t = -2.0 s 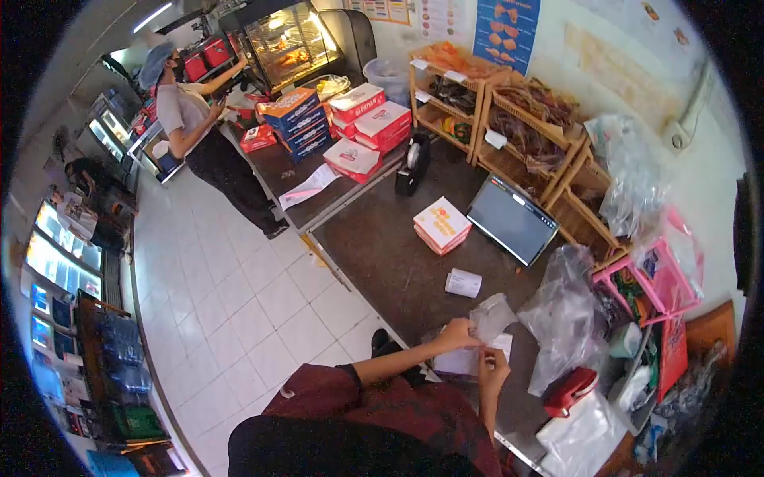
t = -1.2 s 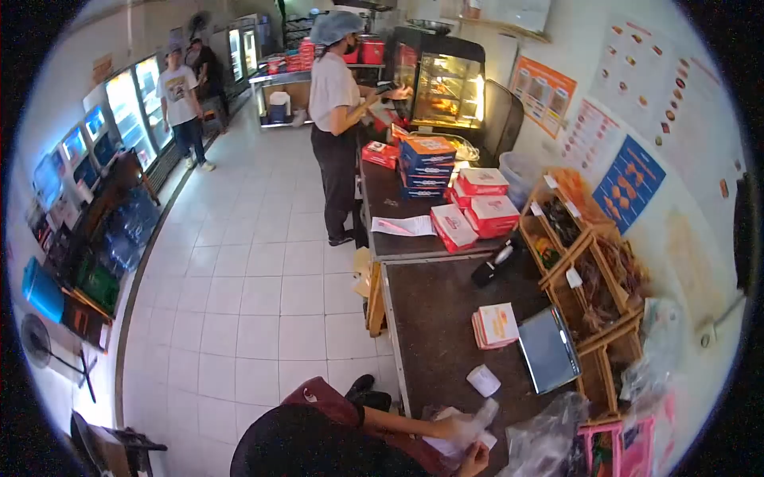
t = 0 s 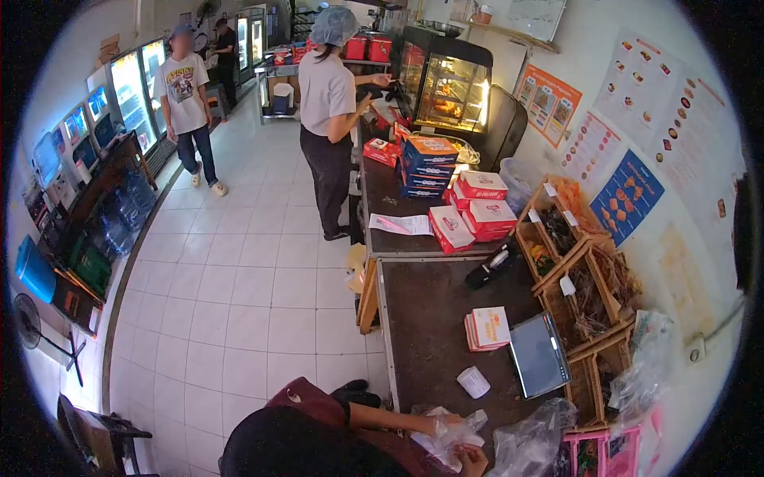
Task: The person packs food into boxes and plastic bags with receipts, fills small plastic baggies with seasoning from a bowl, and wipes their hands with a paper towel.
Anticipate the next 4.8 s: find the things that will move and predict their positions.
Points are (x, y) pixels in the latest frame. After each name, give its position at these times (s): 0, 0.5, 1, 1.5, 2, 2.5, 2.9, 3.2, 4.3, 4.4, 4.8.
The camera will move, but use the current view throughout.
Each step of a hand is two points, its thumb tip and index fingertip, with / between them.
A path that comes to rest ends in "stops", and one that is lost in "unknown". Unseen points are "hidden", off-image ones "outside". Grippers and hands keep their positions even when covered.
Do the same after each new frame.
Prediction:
food box in clear plastic bag: (449, 444) (447, 440) (448, 440) (450, 441) (451, 436) (456, 435) (459, 433) (455, 428) stops
white paper receipt: (473, 382) (473, 382) (473, 382) (473, 382) (473, 382) (473, 382) (473, 382) (512, 411) (461, 452) stops
left hand: (456, 438)/(464, 427) (456, 437)/(464, 428) (455, 435)/(463, 428) (453, 439)/(466, 428) (458, 434)/(461, 423) (461, 430)/(462, 426) (460, 399)/(475, 381) (517, 414)/(535, 397) (463, 456)/(478, 448) stops
right hand: (462, 450)/(464, 447) (463, 449)/(463, 446) (464, 446)/(464, 444) (460, 449)/(461, 445) (471, 446)/(474, 446) (479, 447)/(477, 449) (478, 456)/(477, 454) outside/(486, 476) outside stops

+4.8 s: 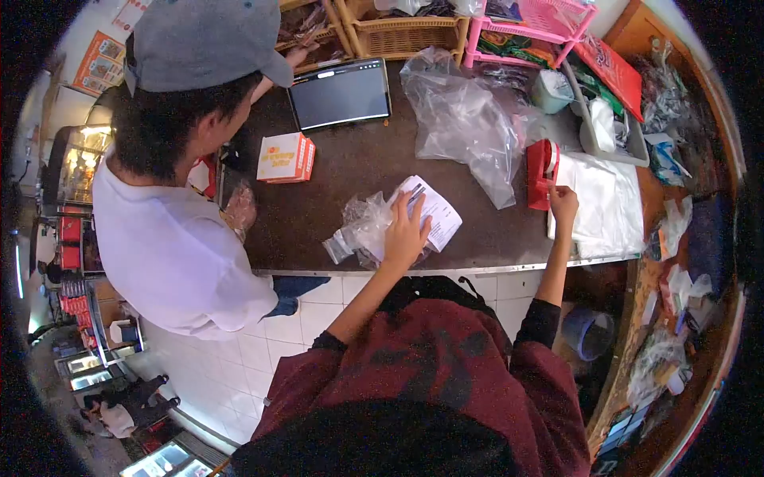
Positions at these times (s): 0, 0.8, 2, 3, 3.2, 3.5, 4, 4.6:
left hand: (429, 219)/(421, 197) (428, 224)/(418, 203) (430, 224)/(422, 201) (427, 222)/(420, 199) (427, 221)/(420, 197) (429, 221)/(419, 192) (445, 198)/(426, 173) (548, 206)/(552, 210)
right hand: (549, 183)/(556, 189) (556, 181)/(554, 190) (553, 212)/(548, 218) (409, 177)/(417, 177) (403, 184)/(422, 181) (419, 188)/(446, 189) (559, 185)/(563, 191) (567, 290)/(572, 274)

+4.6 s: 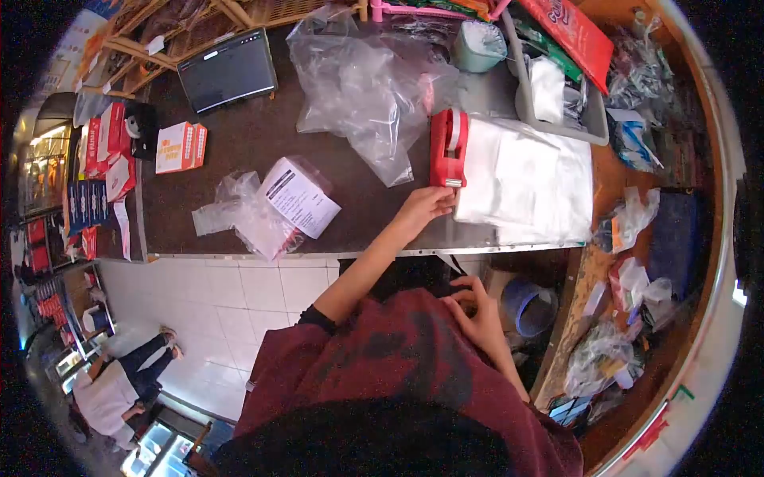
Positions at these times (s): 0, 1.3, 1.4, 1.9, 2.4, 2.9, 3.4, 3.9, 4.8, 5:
food box in clear plastic bag: (272, 215) (267, 216) (269, 215) (283, 211) (416, 251) (585, 329) (663, 318) (651, 272) hidden hidden
white paper receipt: (300, 198) (296, 198) (297, 199) (306, 208) (492, 271) (615, 342) (669, 317) hidden hidden hidden
left hand: (444, 188)/(451, 192) (265, 246)/(250, 253) (272, 249)/(251, 251) (266, 210)/(261, 182) (420, 243)/(430, 222) (623, 310)/(618, 288) (688, 287)/(684, 277) (667, 252)/(663, 241) (458, 447)/(452, 456) (423, 383)/(415, 387)
right hand: (449, 299)/(459, 279) (323, 180)/(302, 156) (319, 177)/(299, 152) (399, 250)/(406, 243) (416, 366)/(418, 367) (466, 373)/(463, 372) (403, 352)/(400, 355) (504, 368)/(502, 365) (443, 287)/(433, 287) (443, 263)/(441, 256)

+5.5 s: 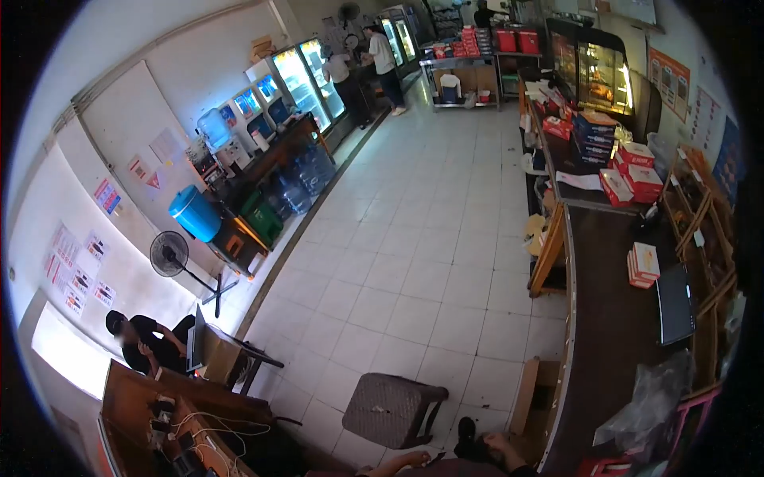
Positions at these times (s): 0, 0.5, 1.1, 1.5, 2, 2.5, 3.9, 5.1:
dark plastic stool: (392, 410) (392, 410) (392, 393) (386, 392) (392, 421) (392, 421) (421, 449) (436, 462)
left hand: (426, 453)/(428, 455) (431, 415)/(429, 416) (436, 399)/(439, 398) (407, 385)/(405, 384) (456, 387)/(469, 383) (442, 440)/(443, 432) (429, 456)/outside outside
right hand: (482, 440)/(485, 442) (495, 423)/(497, 424) (479, 441)/(477, 447) (431, 463)/(429, 468) (413, 472)/(404, 475) (384, 476)/outside (419, 472)/outside outside

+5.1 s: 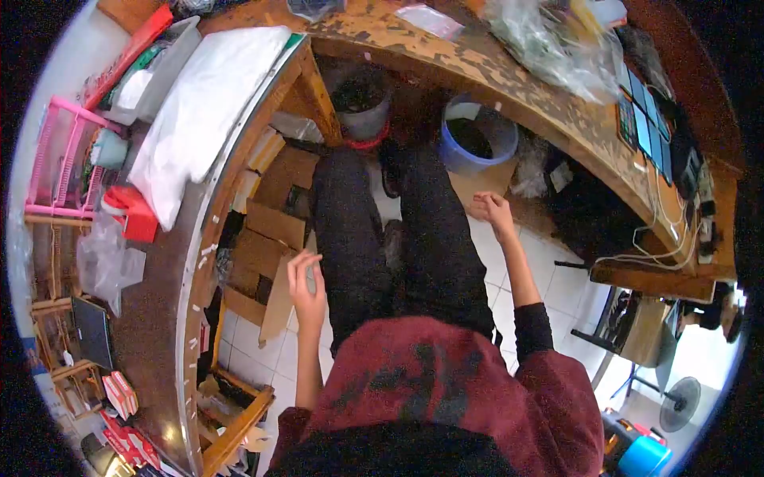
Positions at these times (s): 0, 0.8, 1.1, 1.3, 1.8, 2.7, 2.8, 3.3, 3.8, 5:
blue bowl of green seasoning: (477, 135) (483, 154) (537, 205) (564, 241) (461, 166) (391, 165) stops
bunch of small clear baggies: (430, 20) (430, 20) (430, 20) (430, 20) (430, 20) (430, 20) (421, 19) (440, 23) (366, 103) (354, 155)
left hand: (317, 268)/(319, 259) (318, 163)/(315, 155) (314, 169)/(310, 162) (315, 171)/(311, 163) (351, 109)/(376, 102) (315, 126)/(317, 121) (302, 116)/(306, 109) (289, 102)/(290, 92) (356, 66)/(366, 64) (375, 135)/(365, 139)
right hand: (482, 194)/(476, 196) (500, 170)/(496, 168) (571, 234)/(574, 228) (608, 264)/(616, 254) (560, 156)/(560, 128) (444, 20)/(450, 14) (431, 17)/(438, 5) (439, 12)/(445, 7) (401, 81)/(403, 70) (376, 151)/(380, 127)

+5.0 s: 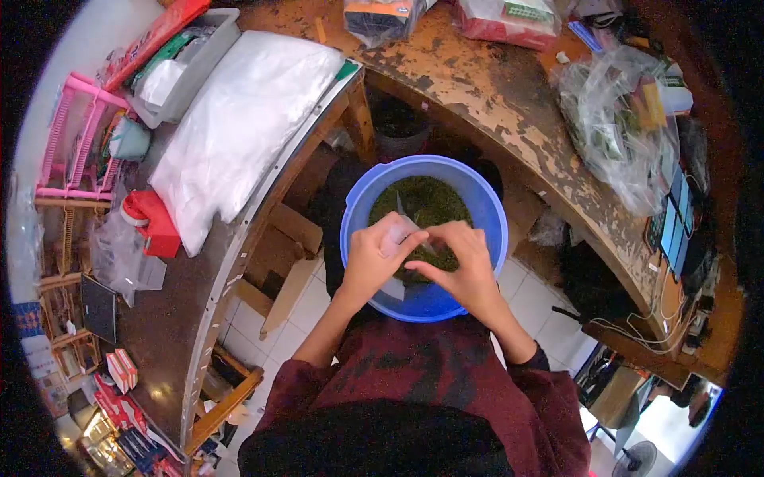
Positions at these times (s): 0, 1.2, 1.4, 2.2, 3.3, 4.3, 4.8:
black long-handled spoon: hidden hidden hidden (414, 217) (500, 229) (514, 224) (491, 249)
bunch of small clear baggies: (395, 237) (392, 242) (384, 245) (301, 255) (341, 229) (397, 246) (403, 243)
single small clear baggie: hidden (406, 225) (396, 230) (338, 245) (383, 229) (414, 222) (430, 226)
left hand: (422, 236)/(411, 233) (411, 255)/(410, 201) (400, 256)/(394, 202) (311, 254)/(315, 213) (366, 226)/(360, 192) (422, 244)/(404, 203) (430, 245)/(406, 195)
right hand: (420, 261)/(429, 236) (423, 243)/(416, 210) (412, 232)/(407, 209) (421, 236)/(416, 228) (526, 219)/(506, 226) (551, 212)/(529, 218) (491, 253)/(483, 252)

